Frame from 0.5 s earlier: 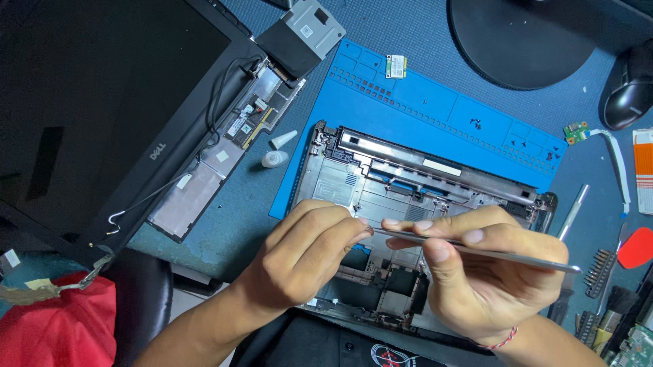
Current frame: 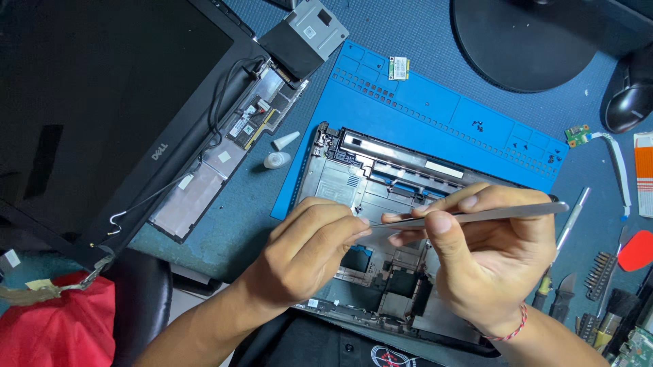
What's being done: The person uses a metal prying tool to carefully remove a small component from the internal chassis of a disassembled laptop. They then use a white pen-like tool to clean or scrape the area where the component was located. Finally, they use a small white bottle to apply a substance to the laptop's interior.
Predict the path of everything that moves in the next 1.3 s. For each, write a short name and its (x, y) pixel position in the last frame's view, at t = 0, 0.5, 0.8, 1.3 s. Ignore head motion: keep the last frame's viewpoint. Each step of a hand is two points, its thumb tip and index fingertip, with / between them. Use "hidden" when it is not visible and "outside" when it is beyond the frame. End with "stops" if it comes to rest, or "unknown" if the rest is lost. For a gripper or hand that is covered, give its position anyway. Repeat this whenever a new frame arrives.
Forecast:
long metal tweezers: (469, 217) (469, 227) (471, 230) (442, 179)
tiny metal component: hidden (365, 229) (364, 231) (355, 187)
left hand: (365, 229)/(363, 220) (368, 230)/(364, 218) (368, 228)/(362, 218) (358, 218)/(339, 191)
right hand: (437, 213)/(471, 204) (436, 222)/(478, 213) (437, 222)/(480, 217) (410, 176)/(437, 170)

